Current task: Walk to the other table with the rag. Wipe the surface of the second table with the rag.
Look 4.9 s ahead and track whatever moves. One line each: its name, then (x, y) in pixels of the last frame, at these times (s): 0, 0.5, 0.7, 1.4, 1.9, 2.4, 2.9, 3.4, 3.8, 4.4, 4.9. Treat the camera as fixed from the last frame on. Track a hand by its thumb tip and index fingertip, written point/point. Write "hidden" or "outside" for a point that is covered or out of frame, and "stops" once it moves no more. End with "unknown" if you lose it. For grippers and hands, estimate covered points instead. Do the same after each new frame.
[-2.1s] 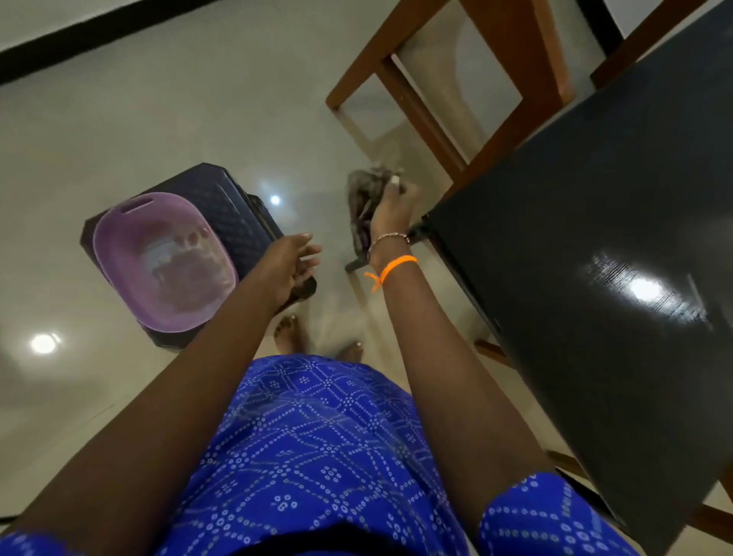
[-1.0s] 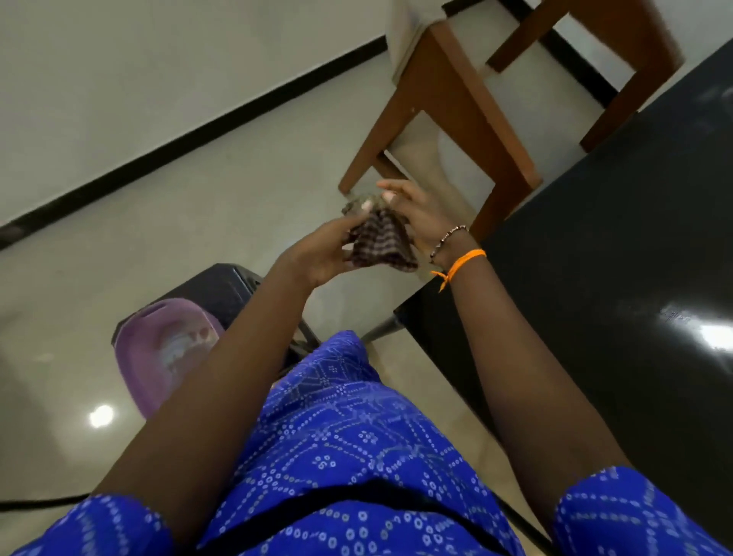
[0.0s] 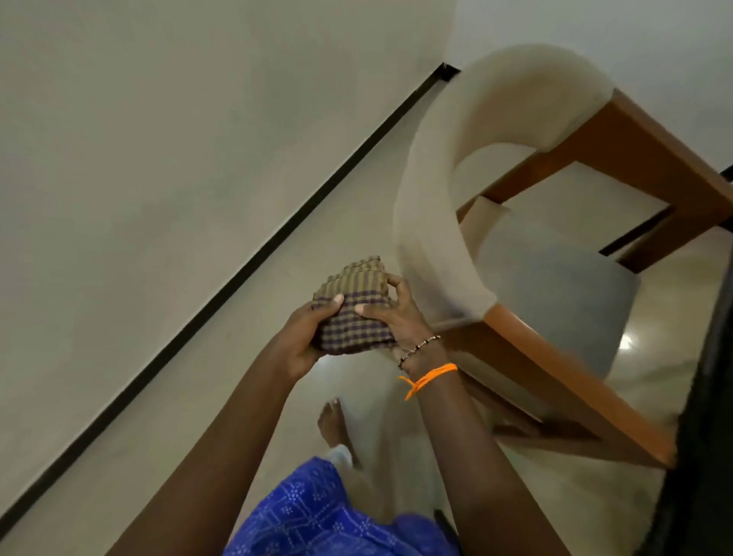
checkered brown rag: (353, 307) (308, 151) (317, 100) outside outside outside outside outside outside outside outside
left hand: (346, 297)/(351, 297) (300, 157)/(303, 155) (313, 90)/(314, 101) outside outside outside outside outside outside outside outside
right hand: (353, 311)/(374, 280) (314, 135)/(326, 111) (326, 87)/(331, 86) outside outside outside outside outside outside outside outside

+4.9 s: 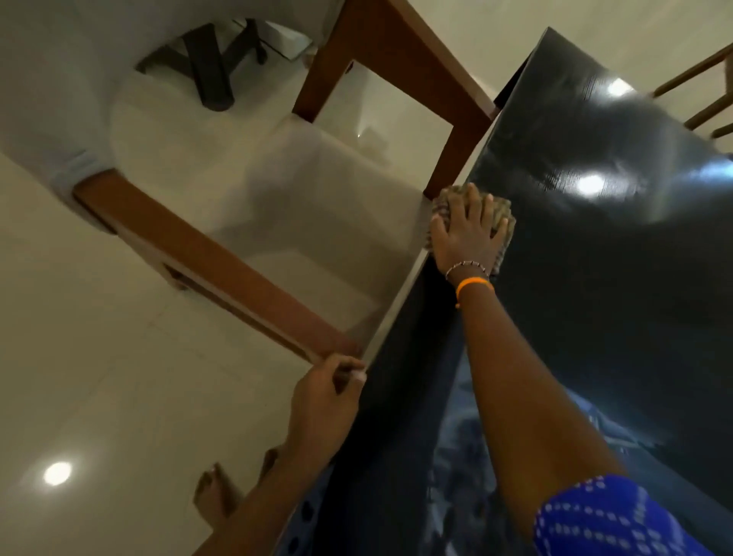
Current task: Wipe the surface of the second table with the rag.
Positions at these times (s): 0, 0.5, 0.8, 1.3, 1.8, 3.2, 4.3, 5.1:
checkered brown rag: (472, 227) (476, 208) (428, 304) (389, 386) (318, 534) (424, 397) (433, 472) outside
left hand: (360, 368)/(366, 364) (369, 365)/(369, 367) (334, 397)/(339, 402) (281, 458)/(303, 440) (271, 473)/(293, 448) (349, 447)/(360, 410) (348, 514)/(353, 454) outside/(579, 543)
right hand: (438, 217)/(451, 193) (439, 204)/(446, 198) (382, 315)/(394, 313) (341, 401)/(351, 376) outside/(267, 509) (384, 394)/(405, 345) (393, 469)/(415, 421) outside

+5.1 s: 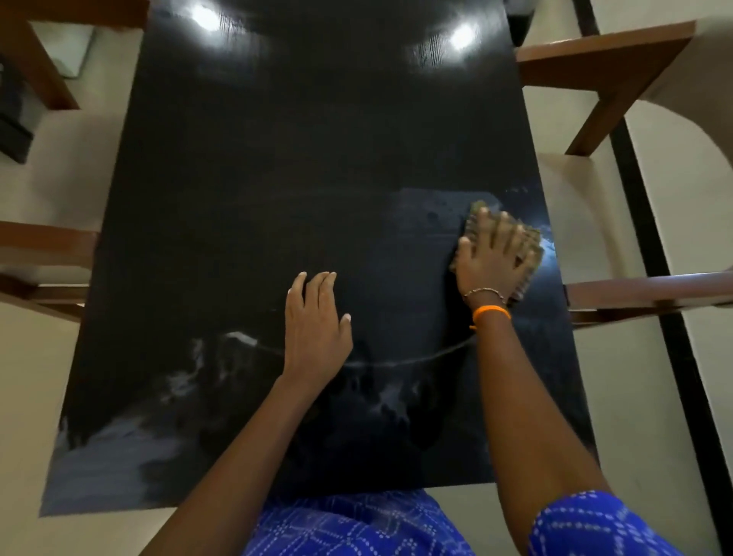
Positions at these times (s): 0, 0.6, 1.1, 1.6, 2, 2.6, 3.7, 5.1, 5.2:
checkered brown rag: (498, 251) (474, 198) (543, 272) (372, 304) (95, 337) (76, 370) (211, 365) (421, 455) (484, 456)
left hand: (347, 313)/(328, 273) (376, 298)/(361, 259) (390, 311)/(378, 270) (251, 360)/(238, 319) (39, 451)/(30, 412) (13, 488)/(36, 461) (60, 486)/(69, 473) (210, 507)/(229, 497) (227, 513)/(243, 504)
right hand: (467, 240)/(488, 213) (446, 201)/(448, 171) (517, 267)/(533, 236) (331, 305)/(351, 266) (50, 382)/(65, 344) (42, 414)/(80, 391) (183, 388)/(183, 336) (392, 464)/(394, 413) (453, 460)/(463, 409)

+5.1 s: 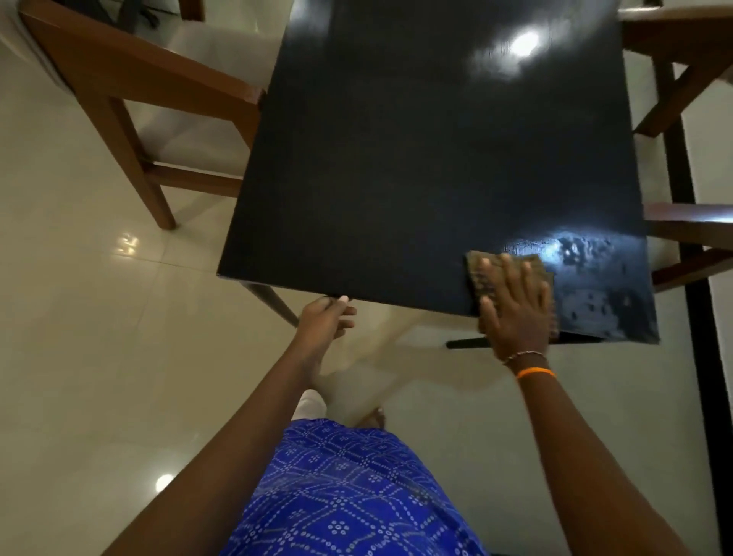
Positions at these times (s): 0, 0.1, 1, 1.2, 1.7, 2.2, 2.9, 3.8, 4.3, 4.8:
checkered brown rag: (512, 293) (564, 304) (557, 252) (591, 257) (389, 188) (600, 228) (619, 143) (586, 102) (615, 129) (626, 245)
left hand: (343, 295)/(352, 298) (356, 301)/(365, 303) (417, 279)/(425, 274) (406, 257)/(410, 248) (350, 220)/(361, 212) (495, 230)/(497, 221) (594, 198)/(597, 192) (569, 204)/(586, 201) (582, 220)/(602, 218) (582, 279)/(596, 279)
right hand: (486, 298)/(489, 263) (538, 303)/(545, 273) (536, 247)/(543, 222) (564, 243)/(586, 222) (360, 198)/(360, 166) (575, 220)/(588, 200) (599, 136)/(612, 109) (573, 110)/(554, 90) (608, 130)/(633, 113) (615, 250)/(642, 230)

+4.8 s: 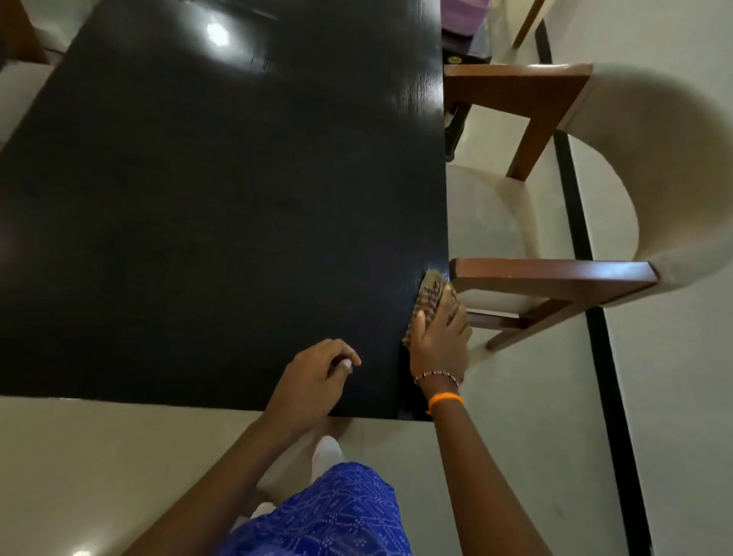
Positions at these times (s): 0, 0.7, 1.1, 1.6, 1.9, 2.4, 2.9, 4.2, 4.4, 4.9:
checkered brown rag: (433, 307) (230, 382) (213, 380) (412, 392) (324, 384) (45, 364) outside outside outside outside
left hand: (349, 360)/(363, 361) (156, 449)/(185, 445) (150, 474)/(181, 448) (251, 464)/(268, 436) (217, 475)/(232, 442) (2, 466)/(30, 429) outside outside outside outside
right hand: (420, 314)/(449, 290) (176, 406)/(200, 346) (221, 416)/(177, 387) (404, 413)/(378, 389) (324, 410)/(288, 378) (71, 397)/outside outside outside outside outside

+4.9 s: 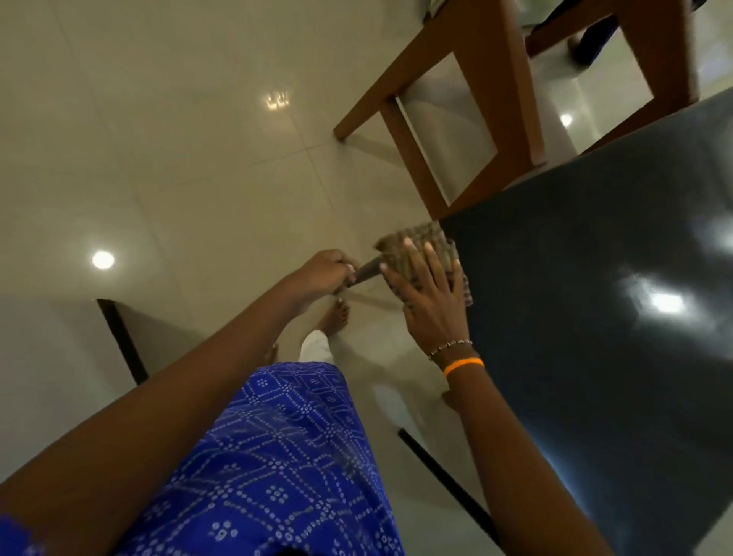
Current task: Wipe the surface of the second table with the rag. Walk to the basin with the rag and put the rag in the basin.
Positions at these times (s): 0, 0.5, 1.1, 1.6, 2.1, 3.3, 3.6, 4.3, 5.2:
checkered brown rag: (426, 261) (464, 339) (448, 315) outside (540, 502) outside outside (673, 554) outside
left hand: (348, 266)/(360, 269) (355, 304)/(368, 310) (389, 348)/(401, 354) (487, 515)/(491, 505) (488, 536)/(488, 509) outside outside outside outside
right hand: (413, 296)/(386, 261) (442, 361)/(428, 326) (428, 329)/(462, 287) outside (524, 501)/(558, 473) outside outside outside outside

